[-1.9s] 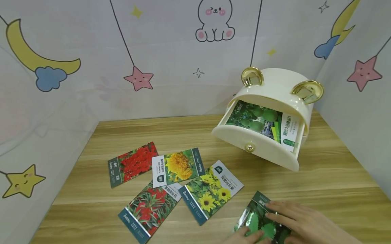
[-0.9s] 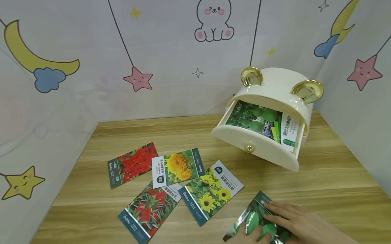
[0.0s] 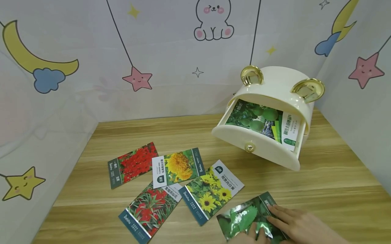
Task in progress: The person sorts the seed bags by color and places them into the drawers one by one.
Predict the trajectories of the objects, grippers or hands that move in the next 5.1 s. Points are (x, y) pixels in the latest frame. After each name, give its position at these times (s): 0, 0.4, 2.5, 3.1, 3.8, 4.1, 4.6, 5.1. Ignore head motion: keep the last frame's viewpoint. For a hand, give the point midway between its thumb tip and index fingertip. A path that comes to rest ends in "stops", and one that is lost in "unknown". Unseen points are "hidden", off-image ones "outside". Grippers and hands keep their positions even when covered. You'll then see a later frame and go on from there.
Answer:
green fern-leaf seed packet: (252, 221) (251, 220) (263, 209) (261, 203) (266, 179) (266, 169) (266, 149) (266, 137)
left hand: outside outside (241, 229) (233, 222) (225, 187) (225, 175) (227, 153) (228, 137)
right hand: (266, 233) (267, 242) (279, 240) outside (298, 224) (307, 198) (309, 179) (309, 162)

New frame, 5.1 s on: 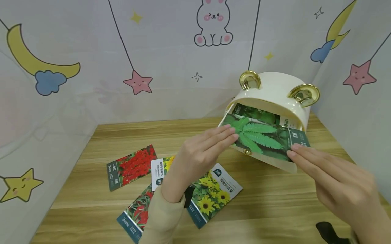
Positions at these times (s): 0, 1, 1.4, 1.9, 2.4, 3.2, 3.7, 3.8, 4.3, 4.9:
green fern-leaf seed packet: (264, 138) (265, 129) (265, 127) stops
left hand: (227, 139) (228, 126) (228, 123) (226, 122) (226, 123) (223, 121) (223, 132) (223, 134) (228, 145) (243, 153)
right hand: (305, 162) (294, 144) (290, 142) (287, 139) (286, 139) (276, 142) (286, 139) (288, 137) (296, 128) (303, 120)

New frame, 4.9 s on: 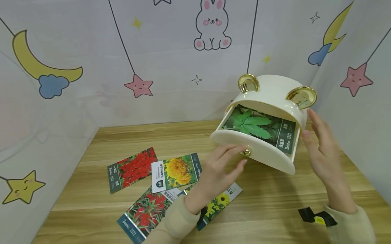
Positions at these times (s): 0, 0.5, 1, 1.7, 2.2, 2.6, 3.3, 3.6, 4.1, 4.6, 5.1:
cream upper drawer with gold knob: (252, 148) (253, 147) (253, 147) (255, 143) (257, 138) (259, 133) (261, 129) (262, 126) (263, 125) stops
left hand: (242, 153) (241, 150) (244, 152) (245, 148) (248, 143) (250, 137) (253, 130) (253, 129) (255, 127) (256, 124) (257, 122)

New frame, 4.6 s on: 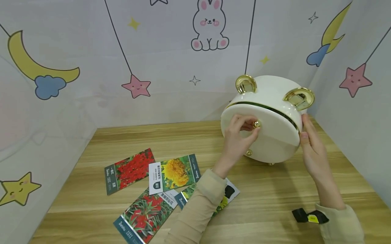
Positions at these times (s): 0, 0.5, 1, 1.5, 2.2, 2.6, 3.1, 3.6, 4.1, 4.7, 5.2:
left hand: (253, 125) (254, 123) (254, 121) (255, 121) (248, 135) (249, 139) (249, 138) (249, 138) (249, 139) (248, 141) (247, 144)

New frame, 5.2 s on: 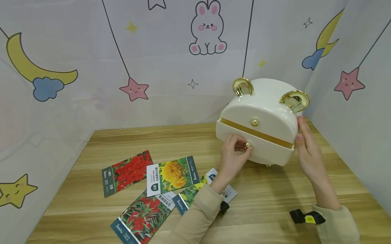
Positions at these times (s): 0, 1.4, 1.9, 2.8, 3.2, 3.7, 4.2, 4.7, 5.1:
cream lower drawer with gold knob: (254, 146) (252, 147) (252, 149) (251, 150) (250, 151) (249, 153) stops
left hand: (244, 145) (242, 153) (241, 156) (239, 161) (237, 163) (236, 166) (235, 169) (233, 170) (232, 171)

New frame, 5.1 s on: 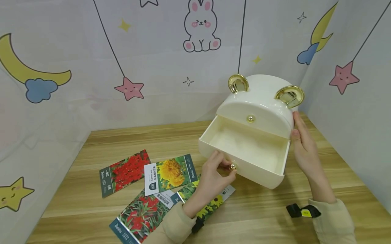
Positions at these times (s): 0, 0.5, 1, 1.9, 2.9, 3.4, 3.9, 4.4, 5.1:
left hand: (229, 169) (229, 170) (229, 170) (216, 179) (203, 192) (203, 198) (202, 205) (201, 210) (200, 211)
right hand: (288, 122) (288, 122) (289, 122) (278, 135) (250, 163) (236, 182) (220, 198) (213, 208) (216, 198)

